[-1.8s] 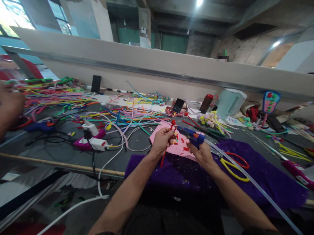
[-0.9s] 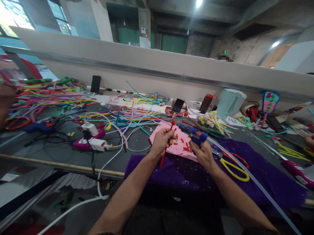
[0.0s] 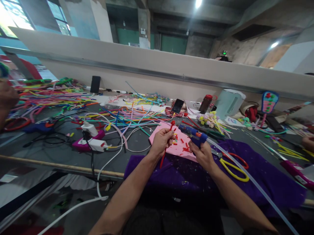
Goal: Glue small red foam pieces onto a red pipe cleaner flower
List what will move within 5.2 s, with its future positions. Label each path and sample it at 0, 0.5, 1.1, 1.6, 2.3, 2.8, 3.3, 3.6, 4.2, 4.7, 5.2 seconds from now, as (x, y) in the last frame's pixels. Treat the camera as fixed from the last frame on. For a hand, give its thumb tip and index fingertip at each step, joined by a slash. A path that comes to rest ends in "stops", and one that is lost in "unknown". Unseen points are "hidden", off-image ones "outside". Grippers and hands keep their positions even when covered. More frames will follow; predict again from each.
red pipe cleaner flower: (167, 144) (166, 143) (166, 144) (167, 144) (169, 145) (171, 146) (181, 138) (187, 142) (187, 145) stops
left hand: (174, 131)/(172, 134) (174, 132)/(173, 135) (174, 131)/(172, 134) (175, 131)/(173, 134) (178, 134)/(176, 138) (179, 134)/(178, 140) (186, 141)/(187, 145) (189, 146)/(191, 150) (189, 148)/(186, 157) stops
right hand: (190, 143)/(192, 150) (190, 144)/(192, 150) (192, 141)/(191, 145) (195, 131)/(195, 135) (195, 132)/(196, 135) (183, 136)/(182, 136) (197, 131)/(195, 131) (198, 136)/(195, 137) (197, 141)/(195, 143) (196, 143)/(194, 144) (194, 143)/(193, 144)

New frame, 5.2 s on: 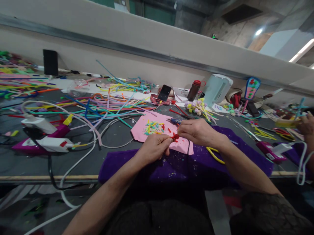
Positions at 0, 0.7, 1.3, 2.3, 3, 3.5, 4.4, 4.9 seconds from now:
red pipe cleaner flower: (172, 139) (159, 144) (158, 149) (165, 148) (144, 148) (151, 152) (154, 154) (156, 154)
left hand: (174, 140)/(171, 154) (170, 132)/(173, 139) (171, 134)/(178, 142) (165, 127)/(169, 125) (154, 127)/(155, 129) (157, 129)/(159, 131) (159, 132)/(161, 133) (160, 133)/(160, 137)
right hand: (181, 135)/(180, 136) (173, 131)/(169, 117) (174, 134)/(169, 124) (161, 134)/(162, 140) (177, 123)/(176, 125) (170, 130)/(168, 131) (169, 131)/(166, 128) (165, 129)/(165, 128)

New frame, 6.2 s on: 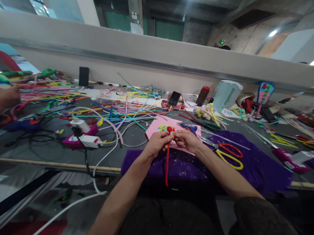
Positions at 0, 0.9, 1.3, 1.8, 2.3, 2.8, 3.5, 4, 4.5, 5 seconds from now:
red pipe cleaner flower: (168, 154) (169, 153) (169, 152) (167, 153) (166, 149) (168, 150) (167, 155) (167, 154) (163, 158) (163, 160)
blue hot glue gun: (190, 129) (190, 129) (193, 130) (196, 123) (199, 121) (191, 128) (192, 132) (193, 134) (194, 136) (193, 137)
left hand: (174, 136)/(172, 140) (173, 136)/(171, 141) (174, 136)/(171, 140) (172, 134)/(169, 139) (168, 131)/(165, 136) (167, 131)/(166, 133) (166, 135)/(167, 137) (167, 135)/(167, 136) (163, 137)/(164, 141) (163, 138)/(163, 141)
right hand: (175, 135)/(175, 138) (181, 129)/(180, 133) (195, 130)/(199, 135) (195, 129)/(197, 131) (197, 129)/(196, 125) (187, 141)/(187, 134) (188, 144)/(185, 139) (189, 146)/(186, 142) (189, 148)/(186, 143) (187, 150)/(185, 143)

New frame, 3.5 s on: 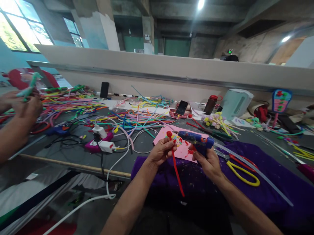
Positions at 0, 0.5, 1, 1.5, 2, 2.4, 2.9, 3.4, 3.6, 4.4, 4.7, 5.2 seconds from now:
red pipe cleaner flower: (175, 163) (175, 162) (171, 165) stops
blue hot glue gun: (199, 140) (200, 142) (201, 145) (199, 145) (199, 146) (198, 145) (197, 147) (198, 147) (198, 148) (198, 147) (200, 146) (200, 146)
right hand: (195, 153)/(193, 147) (197, 154)/(193, 150) (197, 157)/(194, 152) (195, 158)/(192, 151) (196, 158)/(194, 155) (195, 158)/(194, 153) (196, 160)/(194, 155) (196, 159)/(195, 154) (197, 161)/(196, 156) stops

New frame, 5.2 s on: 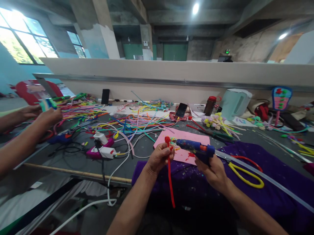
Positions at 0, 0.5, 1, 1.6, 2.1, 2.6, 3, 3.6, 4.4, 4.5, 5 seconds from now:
red pipe cleaner flower: (170, 172) (170, 170) (171, 168) (173, 169) (172, 170) (168, 170) (163, 171) (162, 173) stops
blue hot glue gun: (199, 149) (203, 138) (196, 134) hidden hidden hidden hidden hidden hidden hidden hidden
small red foam piece: hidden hidden hidden hidden (178, 146) (184, 138) (183, 142) hidden hidden hidden hidden
left hand: (171, 149)/(172, 152) (171, 149)/(171, 153) (173, 150)/(174, 152) (177, 147)/(177, 150) (177, 147)/(178, 151) (179, 149)/(183, 155) (181, 153)/(185, 161) (182, 155)/(185, 165) stops
right hand: (198, 162)/(196, 158) (201, 149)/(199, 147) (194, 136)/(195, 135) (185, 142)/(182, 138) (181, 148)/(180, 148) (186, 139)/(186, 139) (186, 144)/(185, 144) (185, 149)/(184, 149) stops

